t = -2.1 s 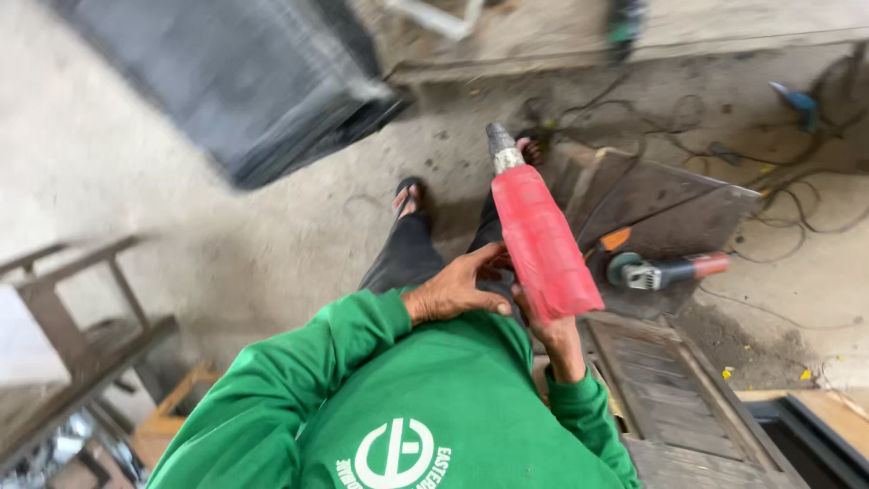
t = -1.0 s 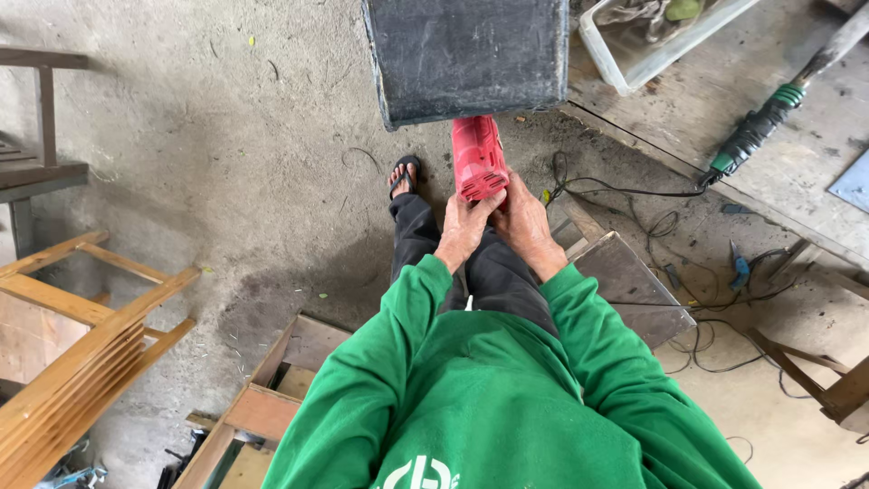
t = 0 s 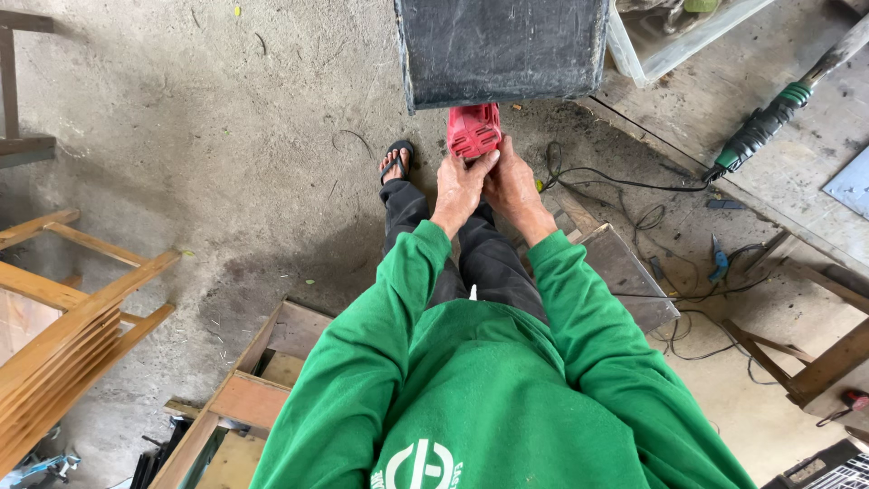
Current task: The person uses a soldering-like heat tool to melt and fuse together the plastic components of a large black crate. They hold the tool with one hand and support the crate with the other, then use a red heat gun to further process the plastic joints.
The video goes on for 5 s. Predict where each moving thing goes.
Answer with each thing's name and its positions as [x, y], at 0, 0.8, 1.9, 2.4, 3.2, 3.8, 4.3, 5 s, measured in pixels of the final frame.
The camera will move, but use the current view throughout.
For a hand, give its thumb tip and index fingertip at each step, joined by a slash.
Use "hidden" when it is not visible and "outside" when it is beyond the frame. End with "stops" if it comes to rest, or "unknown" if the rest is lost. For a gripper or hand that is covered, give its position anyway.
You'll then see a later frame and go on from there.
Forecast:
right hand: [485, 166]/[496, 142] [479, 164]/[493, 131] [480, 161]/[494, 127] [482, 162]/[493, 128] [479, 162]/[493, 126] [489, 161]/[499, 123] stops

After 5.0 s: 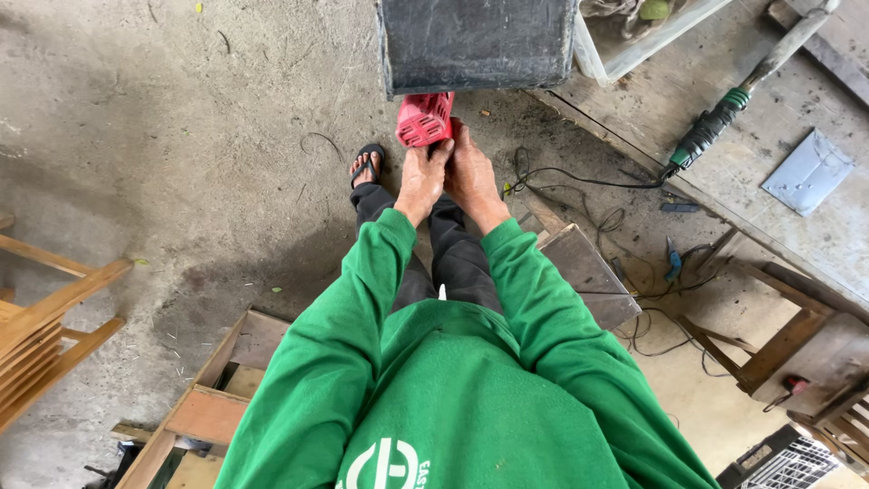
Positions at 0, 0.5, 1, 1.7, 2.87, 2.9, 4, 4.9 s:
left hand: [449, 143]/[442, 128] [447, 146]/[441, 130] [448, 146]/[442, 130] [449, 146]/[441, 131] [447, 149]/[443, 132] [447, 149]/[443, 132] [449, 153]/[441, 138] [457, 160]/[448, 152]
right hand: [438, 154]/[451, 119] [436, 158]/[448, 121] [436, 158]/[448, 122] [437, 157]/[449, 122] [435, 160]/[446, 124] [435, 160]/[446, 124] [438, 166]/[448, 126] [441, 165]/[452, 143]

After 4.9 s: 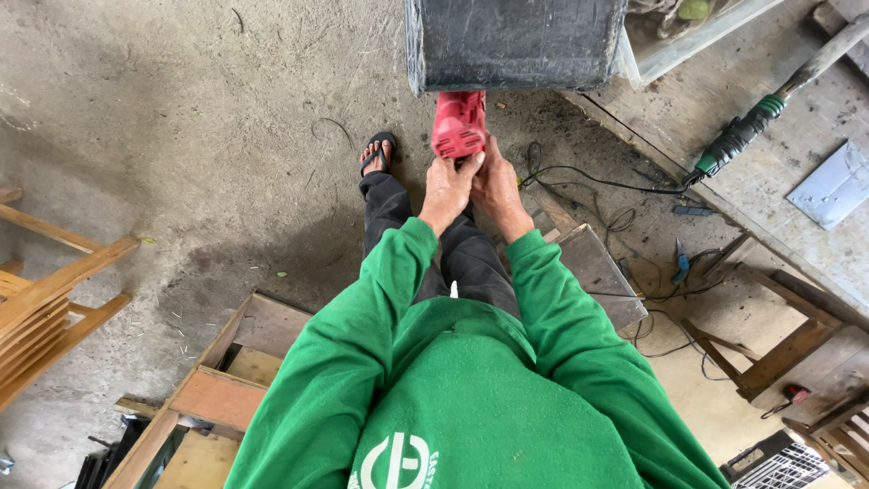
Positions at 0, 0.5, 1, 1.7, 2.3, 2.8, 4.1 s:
red heat gun: [459, 122] [470, 127] [480, 132] [474, 137] [469, 139] [480, 139] [483, 144]
left hand: [480, 155]/[470, 147] [488, 156]/[475, 141] [490, 159]/[471, 144] [484, 168]/[471, 156] [461, 176]/[462, 167] [456, 315]/[451, 310] [392, 99]/[363, 98]
right hand: [463, 159]/[476, 138] [466, 165]/[471, 145] [464, 166]/[471, 145] [459, 173]/[463, 154] [460, 174]/[466, 154] [467, 178]/[470, 160] [476, 195]/[470, 188]

